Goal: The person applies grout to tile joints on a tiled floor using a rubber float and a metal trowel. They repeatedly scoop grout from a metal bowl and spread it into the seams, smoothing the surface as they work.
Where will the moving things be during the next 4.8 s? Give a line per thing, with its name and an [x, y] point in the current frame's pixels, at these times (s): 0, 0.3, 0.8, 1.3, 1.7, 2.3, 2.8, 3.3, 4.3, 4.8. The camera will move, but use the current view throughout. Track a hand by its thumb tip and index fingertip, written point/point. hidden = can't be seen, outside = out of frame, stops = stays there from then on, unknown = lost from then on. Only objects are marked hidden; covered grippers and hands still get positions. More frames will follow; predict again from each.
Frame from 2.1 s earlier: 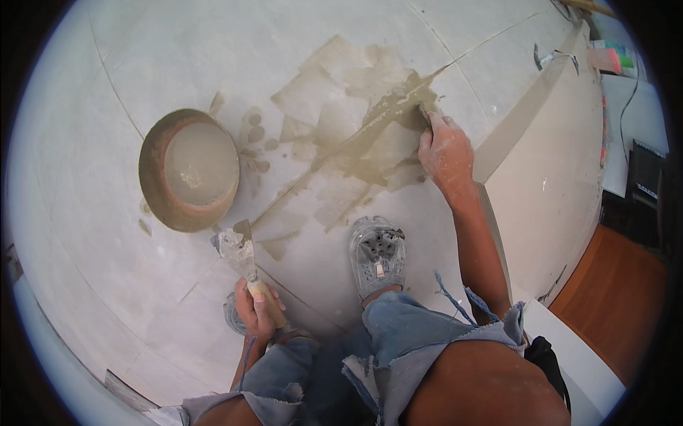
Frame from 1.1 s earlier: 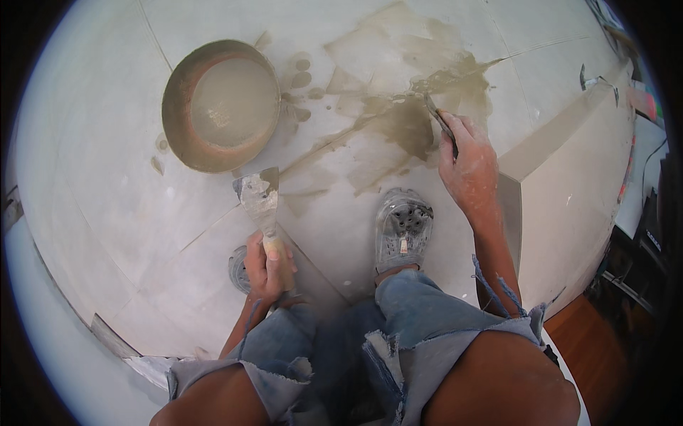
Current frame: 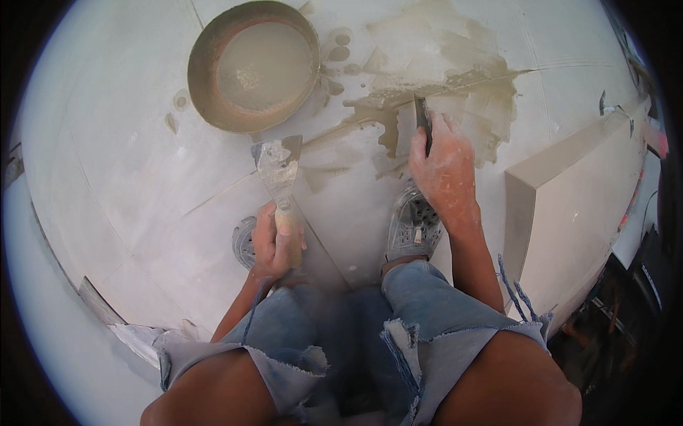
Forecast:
metal trowel with wooden handle: [284, 198] [286, 194] [283, 197] [235, 207] [238, 206] [238, 204] [236, 202] stops
dark rectangular rubber float: [423, 119] [380, 122] [375, 111] [386, 118] [370, 124] [345, 136] [289, 166] [305, 168] [335, 151] [340, 143]
left hand: [282, 222]/[283, 199] [285, 222]/[284, 197] [283, 223]/[283, 195] [235, 225]/[242, 202] [237, 220]/[245, 198] [236, 216]/[248, 195] [233, 215]/[244, 193] stops
right hand: [420, 132]/[423, 113] [388, 138]/[388, 118] [384, 129]/[381, 107] [391, 136]/[389, 112] [372, 145]/[370, 118] [360, 161]/[347, 130] [310, 183]/[294, 155] [332, 188]/[308, 159] [346, 168]/[336, 158] [351, 160]/[335, 158]

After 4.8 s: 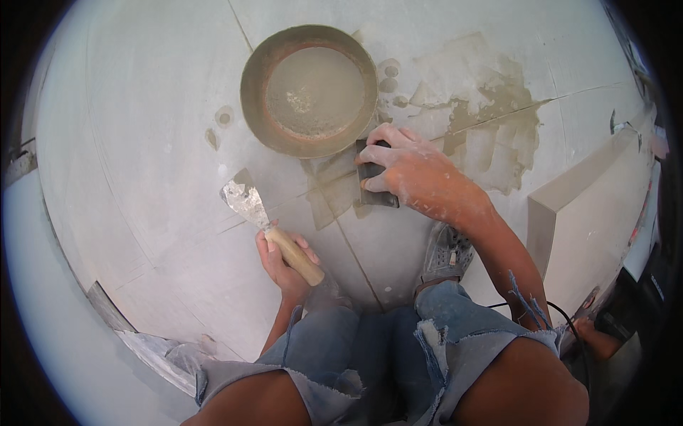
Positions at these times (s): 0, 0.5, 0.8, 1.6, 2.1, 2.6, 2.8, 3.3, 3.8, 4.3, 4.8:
dark rectangular rubber float: [377, 174] [502, 130] [503, 60] [477, 80] [478, 91] [497, 108] [488, 128] [494, 142] [508, 135] [516, 109] [526, 160]
left hand: [265, 240]/[274, 220] [262, 240]/[267, 221] [260, 236]/[267, 218] [253, 239]/[260, 220] stops
right hand: [388, 190]/[371, 188] [519, 137]/[499, 126] [526, 73]/[504, 57] [503, 86]/[479, 69] [505, 95]/[486, 81] [517, 125]/[500, 103] [504, 142]/[489, 121] [510, 153]/[493, 133] [529, 144]/[508, 126] [534, 124]/[520, 103] [533, 174]/[531, 156]

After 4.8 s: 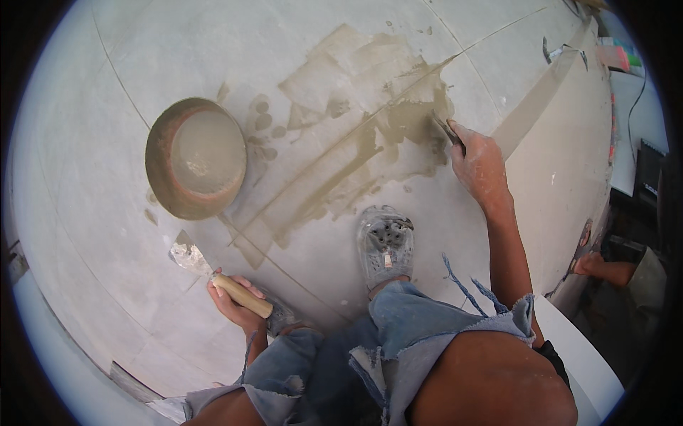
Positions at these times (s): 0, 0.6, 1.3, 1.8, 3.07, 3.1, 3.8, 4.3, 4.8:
dark rectangular rubber float: [447, 131] [421, 92] [395, 114] [399, 165] [436, 107] [437, 104] [361, 151] [379, 120] [380, 105]
right hand: [458, 143]/[452, 125] [419, 100]/[421, 112] [393, 125]/[399, 130] [420, 183]/[399, 159] [443, 133]/[430, 105] [450, 129]/[438, 100] [384, 168]/[357, 144] [386, 144]/[378, 122] [390, 134]/[382, 108]

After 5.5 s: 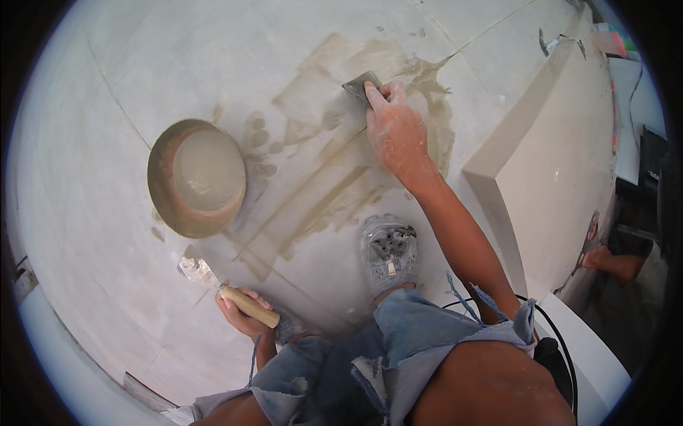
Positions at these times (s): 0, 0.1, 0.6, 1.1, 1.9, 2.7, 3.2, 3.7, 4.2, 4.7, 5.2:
dark rectangular rubber float: [364, 91] [391, 73] [412, 86] [460, 46] [473, 50] [449, 65] [423, 82] [408, 98] [380, 163] [389, 129] [438, 66]
right hand: [374, 112]/[370, 92] [399, 91]/[397, 74] [420, 107]/[415, 89] [475, 46]/[465, 38] [480, 55]/[478, 45] [457, 74]/[458, 66] [437, 94]/[435, 85] [426, 122]/[421, 104] [403, 174]/[383, 156] [408, 150]/[403, 133] [439, 80]/[441, 78]

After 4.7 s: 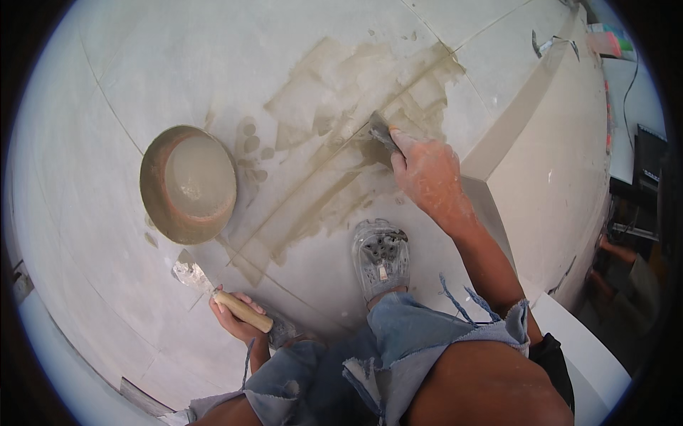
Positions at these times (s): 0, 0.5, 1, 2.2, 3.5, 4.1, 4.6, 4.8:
dark rectangular rubber float: [382, 133] [431, 70] [420, 76] [389, 163] [375, 137] [335, 147] [289, 128] [323, 167]
right hand: [400, 155]/[396, 137] [432, 84]/[434, 81] [427, 90]/[423, 79] [409, 175]/[392, 154] [409, 126]/[382, 126] [364, 131]/[344, 136] [324, 114]/[300, 118] [355, 151]/[331, 157]

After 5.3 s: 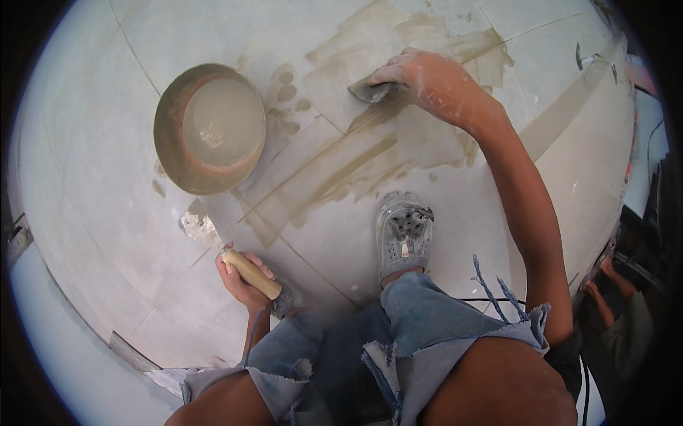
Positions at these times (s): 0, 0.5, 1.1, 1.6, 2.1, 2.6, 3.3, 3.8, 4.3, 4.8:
dark rectangular rubber float: [371, 89] [398, 28] [427, 32] [462, 45] [511, 48] [500, 67] [452, 176] [411, 117] [399, 158] [391, 177]
right hand: [412, 79]/[384, 76] [437, 26]/[408, 16] [462, 36]/[433, 25] [488, 48]/[466, 39] [520, 52]/[515, 36] [502, 73]/[504, 58] [470, 184]/[452, 164] [432, 127]/[413, 109] [415, 172]/[398, 154] [415, 189]/[390, 175]

